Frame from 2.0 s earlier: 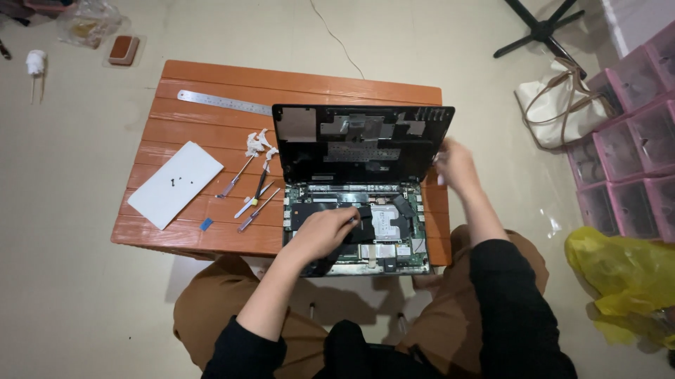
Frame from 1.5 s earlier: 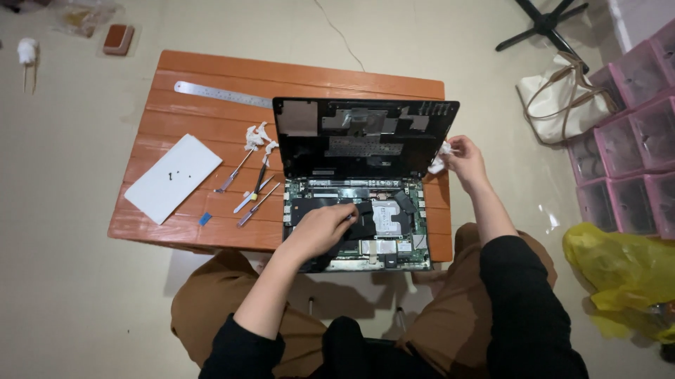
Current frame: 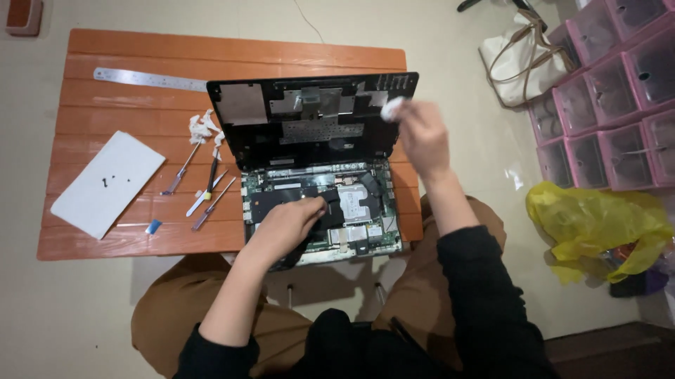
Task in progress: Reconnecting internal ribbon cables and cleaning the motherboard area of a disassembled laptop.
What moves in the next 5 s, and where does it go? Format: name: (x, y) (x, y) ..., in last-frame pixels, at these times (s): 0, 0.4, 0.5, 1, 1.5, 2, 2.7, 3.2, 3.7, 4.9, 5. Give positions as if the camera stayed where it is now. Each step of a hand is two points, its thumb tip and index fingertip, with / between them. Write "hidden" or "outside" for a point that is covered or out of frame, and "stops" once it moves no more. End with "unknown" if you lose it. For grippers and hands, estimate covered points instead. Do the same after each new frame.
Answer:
white tissue wad: (392, 108) (398, 109) (363, 124) (392, 120) (400, 120) (376, 138) (368, 155) (308, 166) (313, 166) (349, 161) (351, 165)
right hand: (405, 108)/(398, 108) (406, 117)/(401, 114) (374, 128)/(370, 125) (399, 126)/(392, 124) (406, 127)/(398, 121) (387, 140)/(382, 141) (378, 161)/(374, 162) (314, 173)/(312, 170) (318, 172)/(316, 166) (356, 168)/(347, 165) (362, 172)/(352, 166)

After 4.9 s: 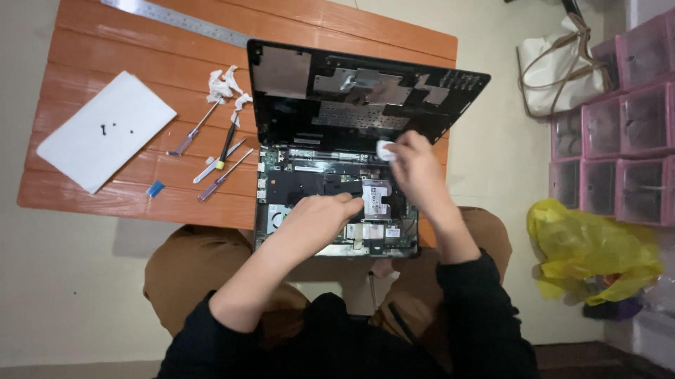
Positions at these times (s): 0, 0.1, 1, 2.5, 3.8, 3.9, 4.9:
white tissue wad: (385, 151) (385, 155) (370, 155) (392, 162) (395, 166) (397, 164) (379, 146)
wide black ribbon cable with blue tab: (355, 213) (356, 212) hidden (350, 196) stops
left hand: (345, 211)/(364, 205) (346, 212)/(365, 204) (346, 213)/(364, 204) (351, 217)/(364, 215) (351, 218)/(365, 214) (352, 219)/(366, 216) (346, 222)/(350, 214)
right hand: (391, 160)/(382, 155) (396, 165)/(386, 157) (381, 168)/(372, 156) (404, 171)/(395, 166) (411, 175)/(401, 165) (410, 174)/(398, 163) (398, 155)/(387, 143)

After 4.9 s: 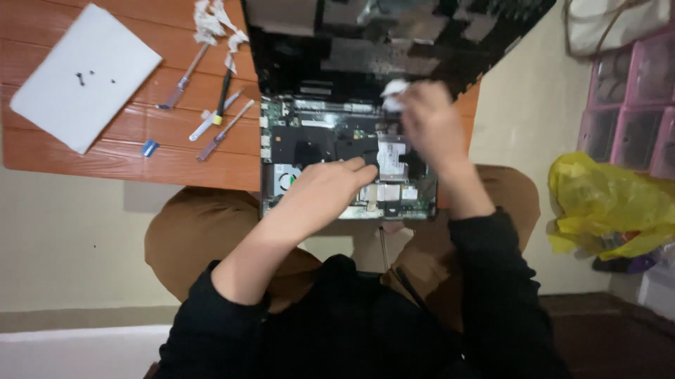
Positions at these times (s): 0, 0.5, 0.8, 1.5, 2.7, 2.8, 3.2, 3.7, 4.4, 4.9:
white tissue wad: (394, 95) (345, 70) (289, 49) (294, 21) (258, 22) (265, 40) (297, 28) (283, 71) (421, 102) (440, 104)
left hand: (355, 187)/(360, 177) (361, 177)/(375, 175) (362, 170)/(372, 167) (365, 168)/(372, 163) (369, 173)/(373, 173) (369, 173)/(374, 171) stops
right hand: (417, 107)/(404, 91) (358, 78)/(359, 75) (306, 62)/(300, 58) (305, 46)/(304, 35) (280, 34)/(272, 30) (280, 56)/(276, 49) (307, 51)/(302, 41) (300, 83)/(300, 78) (433, 118)/(429, 108) (466, 119)/(465, 95)

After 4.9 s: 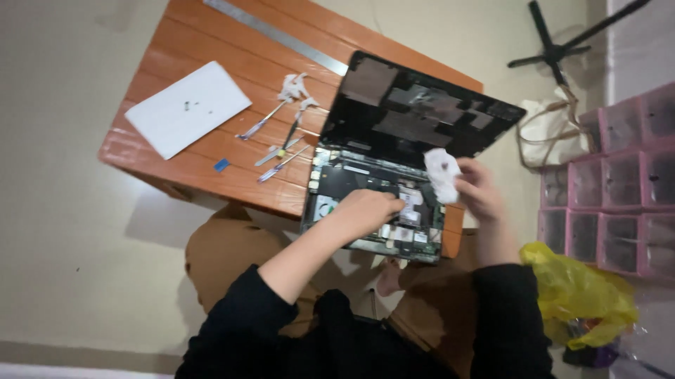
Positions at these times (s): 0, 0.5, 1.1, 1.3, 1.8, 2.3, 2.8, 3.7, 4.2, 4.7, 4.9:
black screwdriver with yellow cap: (290, 134) (290, 134) (286, 148) (315, 147) (405, 141) (538, 206) (463, 216) (425, 210) (488, 205) (493, 199) (484, 205)
black tape strip: hidden hidden hidden hidden hidden (433, 203) (433, 203) (427, 202) (481, 194) (472, 194) (472, 194)
wide black ribbon cable with blue tab: hidden hidden hidden hidden (376, 216) (362, 218) stops
left hand: (388, 215)/(397, 212) (388, 211)/(392, 209) (388, 206)/(383, 202) (382, 209)/(378, 208) (382, 205)/(377, 205) (377, 199)/(377, 201) (381, 191)/(380, 194) (380, 191)/(379, 198) stops
right hand: (461, 186)/(460, 169) (471, 152)/(480, 142) (295, 144)/(282, 141) (284, 154)/(271, 147) (386, 153)/(385, 140) (567, 205)/(566, 201) (451, 207)/(452, 204) (423, 213)/(432, 207) (478, 200)/(478, 199) (513, 182)/(496, 195) (501, 185)/(503, 202)

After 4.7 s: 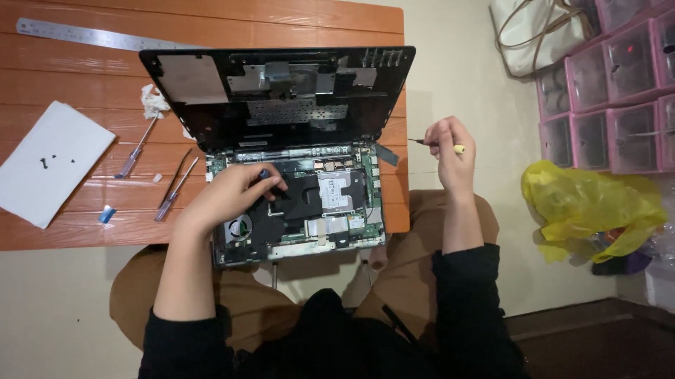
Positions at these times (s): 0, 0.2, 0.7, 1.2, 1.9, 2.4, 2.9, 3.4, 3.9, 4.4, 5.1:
black screwdriver with yellow cap: (432, 143) (423, 153) (387, 174) (376, 170) (389, 165) hidden hidden hidden hidden hidden hidden
wide black ribbon cable with blue tab: (267, 216) (266, 214) (266, 216) (265, 213) (316, 209) (309, 213) stops
left hand: (275, 181)/(283, 186) (276, 182)/(283, 187) (275, 182)/(281, 187) (275, 166)/(285, 173) (302, 188)/(308, 192) (307, 201)/(310, 201) (306, 198)/(311, 196) (307, 200)/(313, 193) (305, 200)/(314, 190) (306, 200)/(313, 193) (306, 202)/(311, 197)
right hand: (440, 120)/(426, 140) (425, 129)/(432, 148) (368, 164)/(386, 184) (364, 162)/(381, 179) (337, 210)/(355, 223) (318, 239)/(337, 248) (323, 237)/(336, 239) (329, 231)/(337, 232) (340, 228)/(351, 230) (329, 218)/(340, 225) (321, 224)/(331, 232)

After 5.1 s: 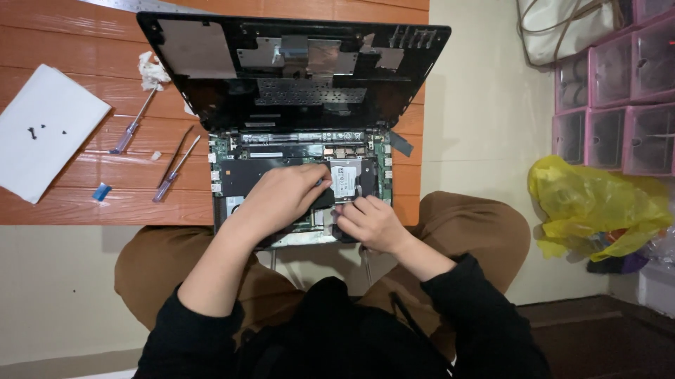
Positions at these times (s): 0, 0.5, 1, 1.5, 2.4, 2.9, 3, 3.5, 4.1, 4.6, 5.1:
right hand: (334, 208)/(344, 217) (337, 221)/(351, 231) (331, 210)/(341, 216) (338, 226)/(348, 219) (329, 222)/(342, 228) (338, 214)/(349, 221) (340, 214)/(351, 221) (343, 216)/(353, 221) (349, 224)/(350, 219) (337, 214)/(346, 220) (345, 212)/(356, 225)

